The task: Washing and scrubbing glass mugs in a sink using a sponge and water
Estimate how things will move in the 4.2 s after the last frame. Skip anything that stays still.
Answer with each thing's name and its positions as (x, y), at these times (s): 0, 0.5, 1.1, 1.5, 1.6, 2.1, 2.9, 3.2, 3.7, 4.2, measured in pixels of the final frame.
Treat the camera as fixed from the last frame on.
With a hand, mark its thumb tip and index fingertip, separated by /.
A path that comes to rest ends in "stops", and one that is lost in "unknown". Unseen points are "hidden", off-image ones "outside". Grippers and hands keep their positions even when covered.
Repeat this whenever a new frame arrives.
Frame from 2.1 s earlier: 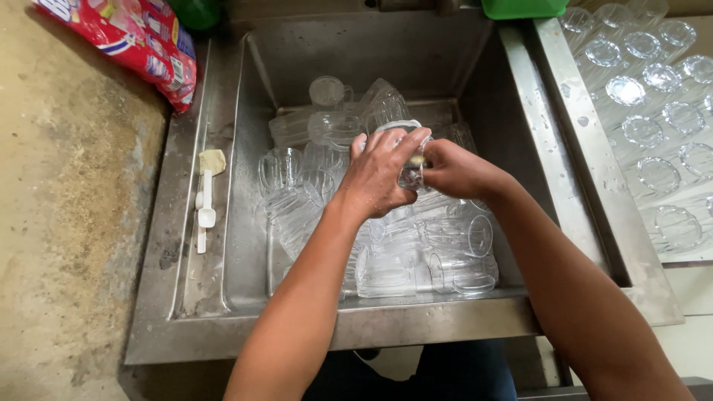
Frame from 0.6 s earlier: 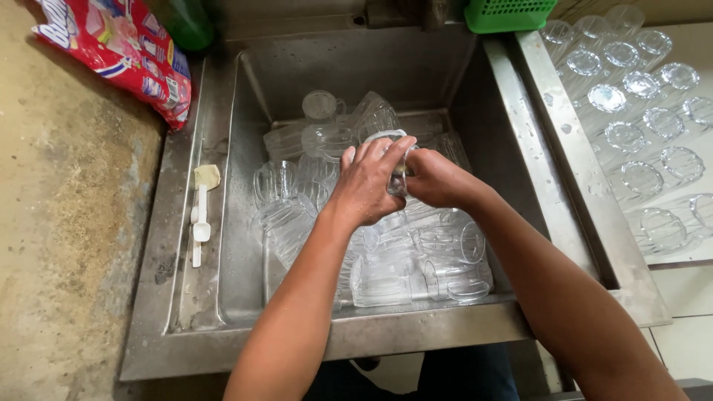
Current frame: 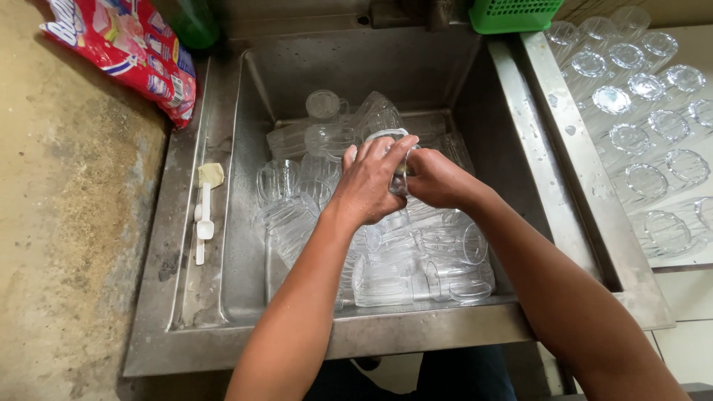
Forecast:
clear glass mug with handle: (392, 162) (396, 164) (391, 144) (372, 152) (373, 153) (383, 156) (398, 176) (442, 197) (423, 183) (373, 125)
yellow and green sponge: (399, 178) (403, 175) (396, 138) (362, 159) (364, 167) (372, 163) (388, 187) (427, 200) (410, 190) (375, 126)
left hand: (399, 198)/(413, 140) (397, 200)/(416, 130) (395, 170)/(365, 109) (342, 115)/(356, 123) (347, 120)/(357, 122) (359, 122)/(367, 132) (385, 146)/(385, 157) (430, 176)/(428, 188) (402, 158)/(409, 166) (361, 100)/(355, 108)
right hand: (399, 182)/(403, 185) (405, 184)/(390, 188) (395, 155)/(383, 141) (364, 198)/(362, 184) (366, 202)/(358, 194) (380, 187)/(379, 189) (390, 208)/(398, 205) (430, 220)/(433, 220) (411, 204)/(423, 213) (373, 141)/(354, 128)

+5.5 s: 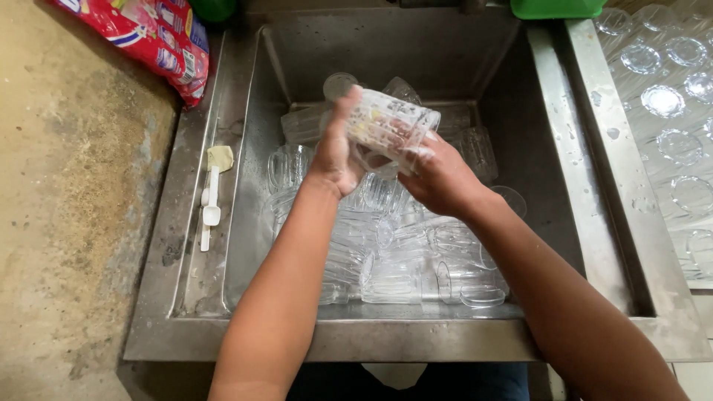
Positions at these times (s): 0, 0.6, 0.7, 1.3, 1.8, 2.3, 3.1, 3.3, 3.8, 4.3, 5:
yellow and green sponge: (379, 120) (386, 131) (387, 132) (378, 120) (379, 119) (380, 118) (389, 129) (387, 128) (381, 127) (372, 125) (389, 130)
left hand: (364, 89)/(374, 101) (378, 99)/(373, 109) (380, 99)/(379, 106) (341, 81)/(375, 92) (384, 95)/(385, 110) (370, 88)/(388, 100) (377, 94)/(376, 101) (383, 94)/(382, 106) (368, 94)/(372, 103) (358, 85)/(366, 95) (381, 98)/(379, 102)
right hand: (386, 168)/(385, 152) (376, 159)/(370, 168) (398, 125)/(379, 138) (405, 144)/(392, 141) (388, 152)/(387, 137) (378, 161)/(372, 148) (396, 127)/(394, 121) (384, 159)/(382, 136) (378, 167)/(374, 157) (388, 171)/(381, 160) (396, 144)/(389, 132)

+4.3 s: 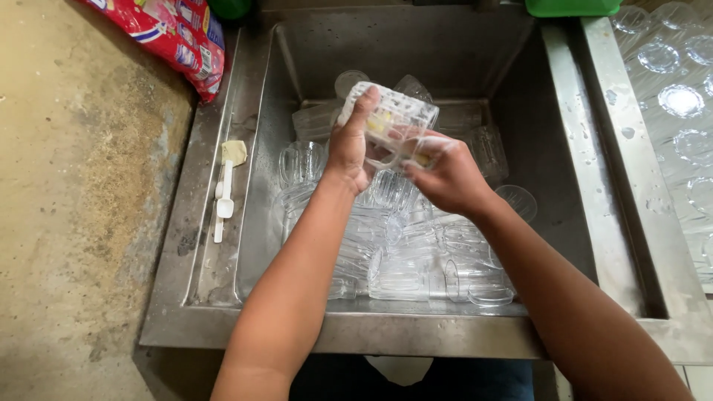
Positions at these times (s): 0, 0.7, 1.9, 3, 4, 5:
clear glass mug with handle: (390, 120) (400, 127) (409, 123) (389, 113) (406, 132) (404, 127)
yellow and green sponge: (384, 125) (401, 129) (424, 82) (425, 88) (420, 113) (435, 85)
left hand: (372, 84)/(379, 95) (394, 98)/(392, 102) (405, 86)/(402, 99) (387, 91)/(382, 89) (416, 161)/(399, 96) (403, 99)/(410, 94)
right hand: (399, 170)/(393, 160) (408, 144)/(401, 132) (439, 108)/(423, 81) (432, 139)/(433, 82) (426, 147)/(414, 106) (438, 115)/(439, 81)

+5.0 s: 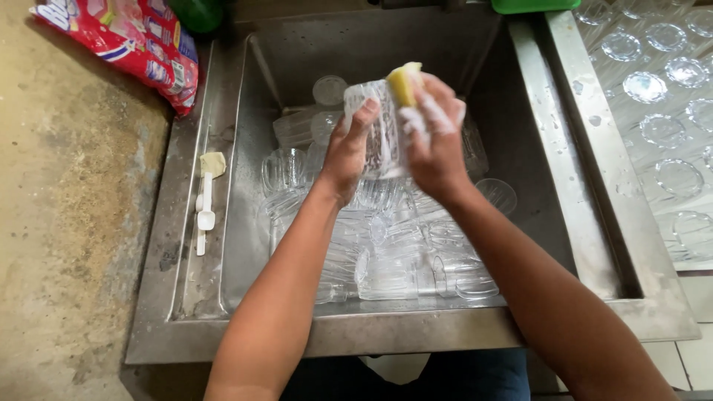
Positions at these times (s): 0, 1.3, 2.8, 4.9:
clear glass mug with handle: (377, 129) (364, 131) (410, 162) (375, 131)
yellow and green sponge: (404, 86) (399, 116) (494, 69) (569, 102)
left hand: (371, 102)/(381, 95) (383, 114)/(356, 107) (429, 153)/(406, 136) (387, 109)/(360, 120)
right hand: (409, 115)/(408, 82) (396, 151)/(384, 138) (496, 66)/(499, 61) unknown

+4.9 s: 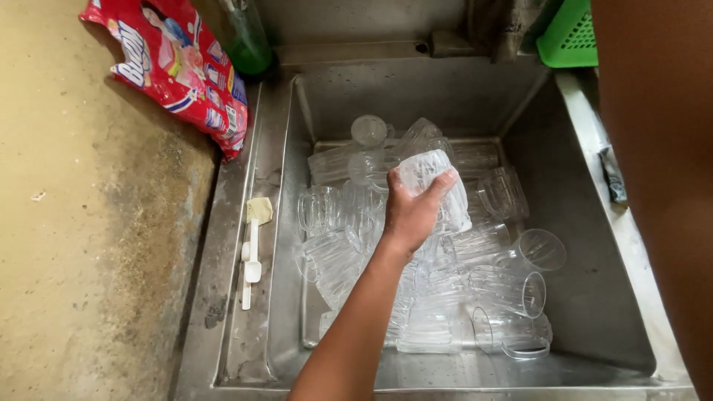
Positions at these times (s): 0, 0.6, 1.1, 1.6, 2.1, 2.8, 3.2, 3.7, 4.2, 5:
clear glass mug with handle: (435, 189) (423, 186) (417, 183) (419, 186) (417, 184) (416, 177) (402, 172) (403, 113) (403, 79) (425, 74)
left hand: (454, 172)/(415, 174) (436, 164)/(402, 165) (430, 164)/(400, 166) (431, 165)/(395, 166) (433, 163)/(399, 164) (434, 163)/(400, 161) (415, 155)/(385, 156) (410, 93)/(406, 100) (396, 62)/(398, 72) (421, 14)/(419, 48)

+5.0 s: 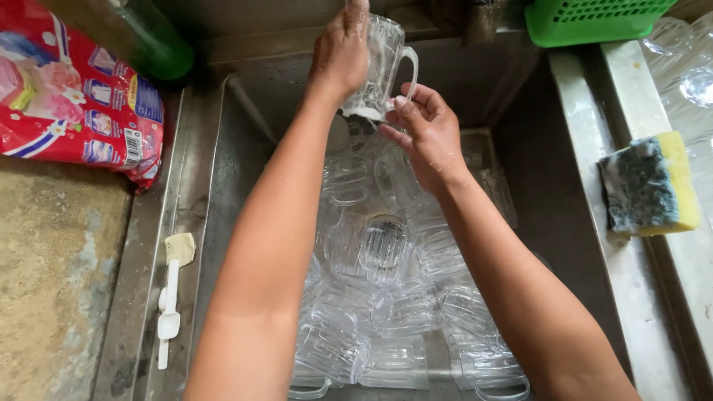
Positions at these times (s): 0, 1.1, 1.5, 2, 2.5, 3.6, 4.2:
clear glass mug with handle: (373, 69) (348, 63) (343, 74) (363, 76) (353, 79) stops
left hand: outside/(368, 33) (356, 46)/(348, 34) (324, 65)/(321, 70) (361, 65)/(325, 46) (346, 79)/(304, 54) (335, 82)/(316, 58) (338, 119)/(323, 57)
right hand: (399, 100)/(403, 89) (393, 87)/(395, 67) (364, 104)/(394, 57) (395, 99)/(400, 63) (384, 96)/(373, 88) (390, 84)/(385, 78) (405, 71)/(376, 67)

